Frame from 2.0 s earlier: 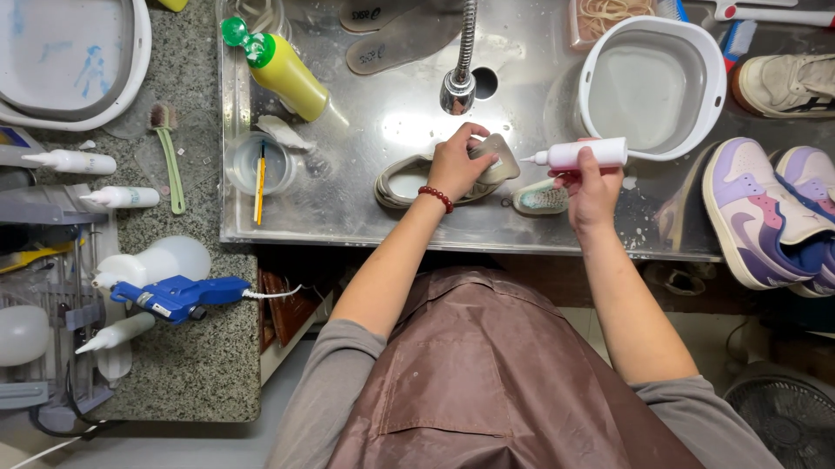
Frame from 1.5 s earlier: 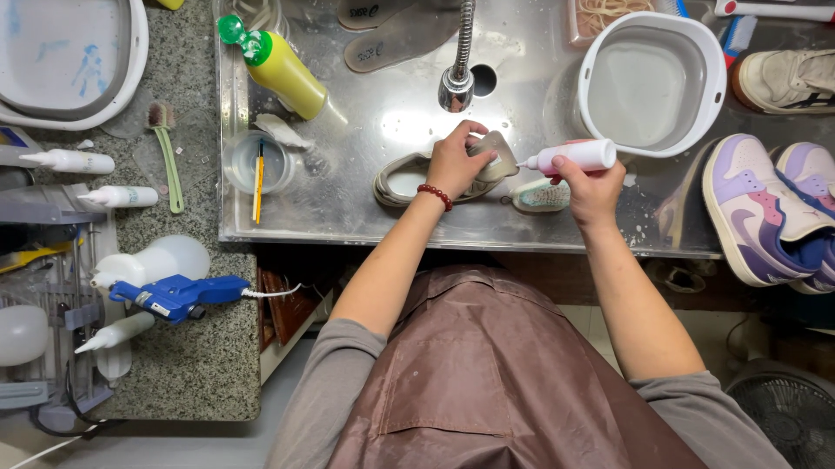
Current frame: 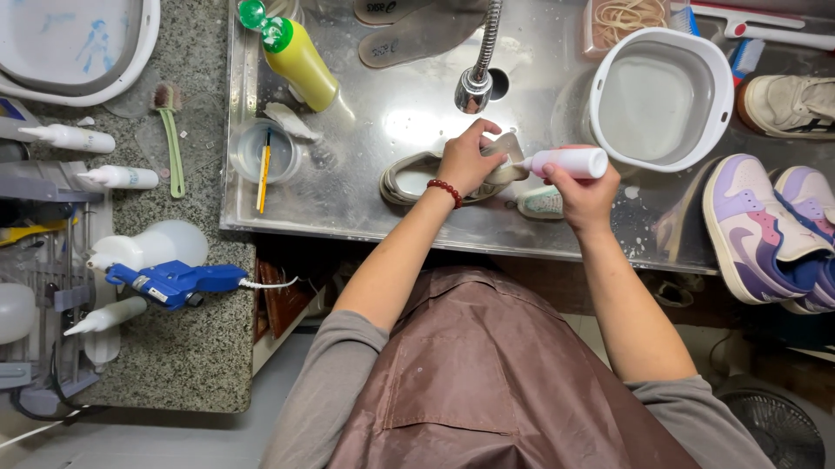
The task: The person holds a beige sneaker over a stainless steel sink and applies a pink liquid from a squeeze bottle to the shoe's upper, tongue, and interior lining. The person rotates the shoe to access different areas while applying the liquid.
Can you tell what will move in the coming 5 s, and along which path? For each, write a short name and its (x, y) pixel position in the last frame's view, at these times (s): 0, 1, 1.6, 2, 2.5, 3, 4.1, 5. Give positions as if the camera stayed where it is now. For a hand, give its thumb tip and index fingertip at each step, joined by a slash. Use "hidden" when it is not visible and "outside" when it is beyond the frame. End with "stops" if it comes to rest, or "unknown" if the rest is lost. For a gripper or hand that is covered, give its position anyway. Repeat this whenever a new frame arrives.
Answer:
squeeze bottle of pink liquid: (566, 163) (548, 126) (558, 138) (566, 145) (573, 155) (549, 131) (516, 126) (523, 137)
left hand: (505, 158)/(496, 134) (506, 160)/(497, 124) (505, 162)/(499, 125) (507, 161)/(501, 127) (501, 155)/(501, 124) (495, 205)/(492, 169) (509, 212)/(503, 153) (509, 215)/(504, 157)
right hand: (548, 166)/(560, 152) (529, 132)/(540, 117) (540, 142)/(551, 128) (547, 150)/(558, 135) (554, 160)/(565, 144) (529, 134)/(543, 120) (497, 135)/(511, 123) (505, 145)/(516, 134)

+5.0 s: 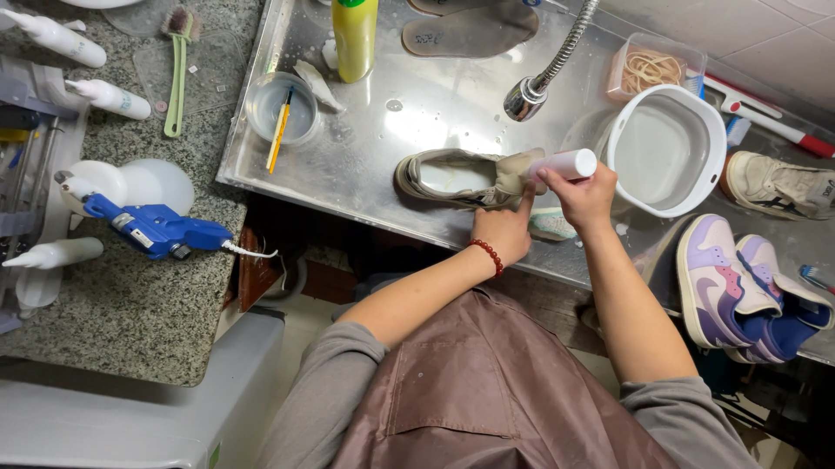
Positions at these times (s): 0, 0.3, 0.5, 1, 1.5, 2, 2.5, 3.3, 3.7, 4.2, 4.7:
squeeze bottle of pink liquid: (561, 167) (564, 176) (554, 178) (566, 186) (599, 199) (604, 202) (602, 184) (602, 184) (599, 179) stops
left hand: (521, 237)/(530, 181) (515, 248)/(526, 199) (499, 247)/(497, 218) (464, 215)/(461, 201) (453, 204)/(450, 192) (503, 192)/(505, 177) (524, 189)/(529, 151) (518, 190)/(531, 164) (515, 189)/(531, 164) (513, 187)/(525, 168) (511, 187)/(522, 167)
right hand: (543, 170)/(554, 162) (546, 181)/(555, 173) (536, 183)/(545, 175) (548, 190)/(557, 183) (588, 196)/(597, 190) (589, 197)/(598, 194) (586, 181)/(596, 177) (586, 182)/(596, 174) (582, 177)/(595, 168) (574, 171)/(585, 162) (574, 176)/(583, 170)

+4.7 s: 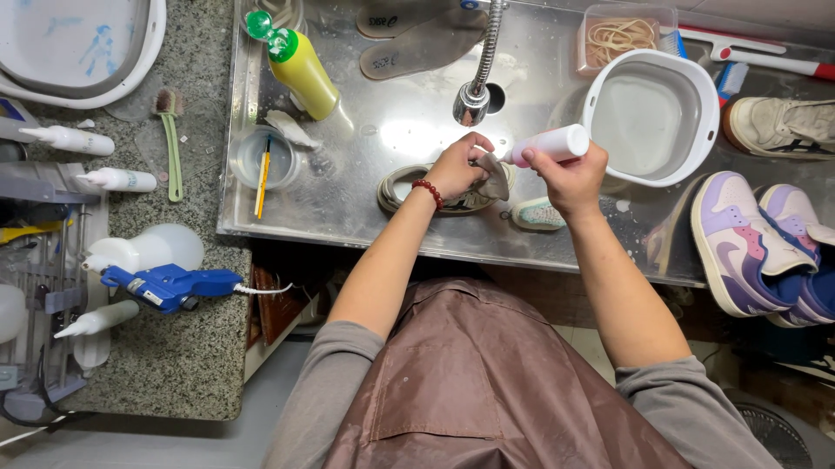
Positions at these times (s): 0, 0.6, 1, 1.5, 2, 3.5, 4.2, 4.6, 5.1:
beige sneaker with black stripes: (444, 188) (443, 189) (444, 189) (445, 189) (456, 190) (471, 225) (424, 199) (387, 224) (410, 182)
squeeze bottle of pink liquid: (549, 146) (554, 166) (554, 182) (559, 192) (570, 192) (587, 256) (630, 240) (613, 249) (613, 233)
left hand: (485, 174)/(492, 151) (484, 174)/(490, 151) (482, 173)/(489, 150) (477, 176)/(487, 152) (466, 164)/(466, 118) (430, 258)/(420, 213) (368, 190)/(398, 177) (369, 140)/(395, 148) (452, 109)/(428, 112)
right hand: (529, 150)/(539, 142) (535, 172)/(545, 160) (537, 187)/(549, 175) (541, 196)/(554, 182) (590, 185)/(567, 184) (608, 258)/(581, 244) (658, 244)/(624, 226) (636, 250)/(606, 236) (636, 233)/(607, 224)

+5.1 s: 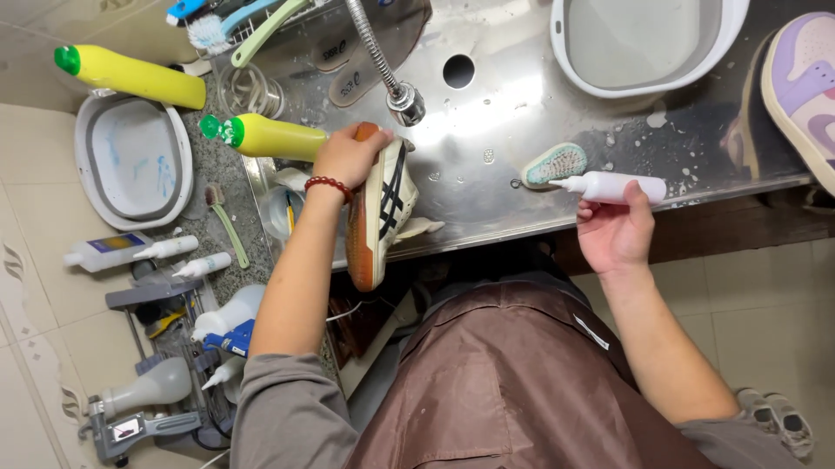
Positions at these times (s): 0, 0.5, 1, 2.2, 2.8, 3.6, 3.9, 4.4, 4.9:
beige sneaker with black stripes: (382, 208) (382, 211) (434, 225) (498, 321) (493, 332) (496, 334) (495, 338) (484, 341) (459, 353)
squeeze bottle of pink liquid: (613, 188) (602, 185) (609, 197) (507, 205) (523, 213) (478, 257) (462, 254) (426, 271) (397, 313)
left hand: (390, 131)/(381, 137) (355, 137)/(373, 130) (360, 209)/(361, 173) (376, 246)/(420, 200) (363, 259)/(413, 207) (367, 254)/(412, 208) (363, 250)/(409, 214) (353, 249)/(401, 216) (338, 263)/(385, 222)
right hand: (637, 181)/(606, 178) (618, 186)/(595, 169) (623, 208)/(602, 167) (490, 274)/(496, 169) (500, 286)/(506, 182) (451, 323)/(452, 205) (458, 320)/(447, 183) (406, 336)/(398, 222) (396, 379)/(370, 256)

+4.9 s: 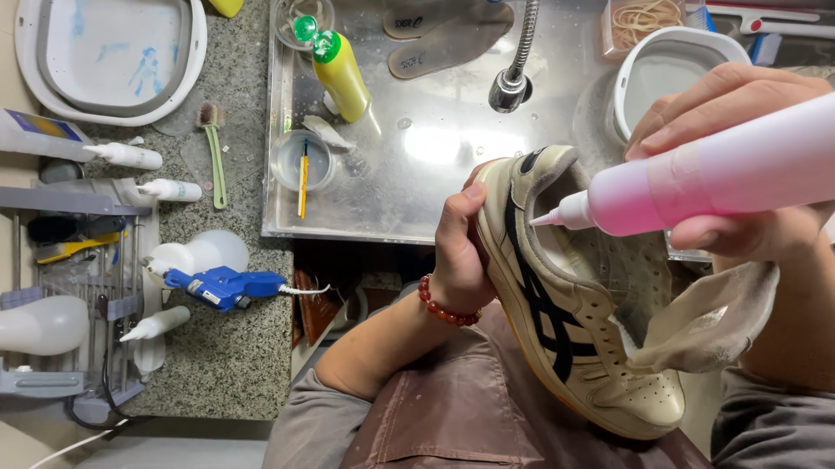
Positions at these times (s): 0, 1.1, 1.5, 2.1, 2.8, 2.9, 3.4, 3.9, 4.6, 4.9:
beige sneaker with black stripes: (577, 289) (584, 295) (585, 291) (582, 290) (573, 284) (573, 283) (570, 283) (571, 283) (562, 276) (561, 276)
squeeze bottle of pink liquid: (702, 176) (726, 195) (735, 206) (749, 214) (762, 227) (762, 227) (779, 248) (792, 250) (824, 211) (804, 208)
left hand: (472, 184)/(520, 161) (481, 194)/(524, 163) (478, 191)/(524, 160) (479, 189)/(525, 158) (464, 187)/(516, 150) (464, 186)/(516, 152) (457, 185)/(511, 150) (455, 181)/(507, 148) (444, 208)/(484, 157) (451, 204)/(485, 158)
right hand: (673, 239)/(657, 134) (703, 278)/(654, 171) (733, 287)/(673, 180) (751, 295)/(678, 190) (799, 311)/(712, 184) (804, 309)/(711, 186) (813, 326)/(728, 203) (826, 339)/(730, 213) outside outside/(799, 158)

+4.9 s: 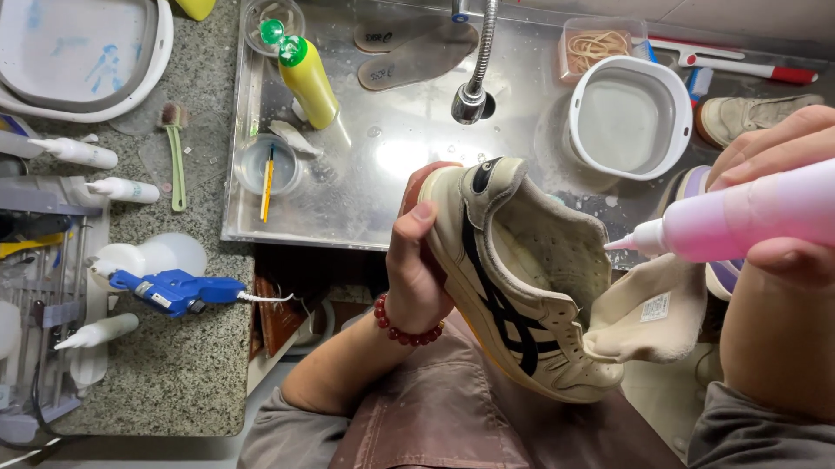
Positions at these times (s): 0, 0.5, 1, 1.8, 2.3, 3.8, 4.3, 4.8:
squeeze bottle of pink liquid: (737, 216) (733, 216) (730, 212) (736, 203) (723, 190) (723, 165) (713, 167) (712, 172)
right hand: (767, 250)/(732, 173) (752, 252)/(741, 168) (747, 251)/(735, 165) (753, 239)/(743, 158) (735, 230)/(729, 142) (703, 219)/(688, 140) (700, 217)/(689, 129) (708, 224)/(702, 134)

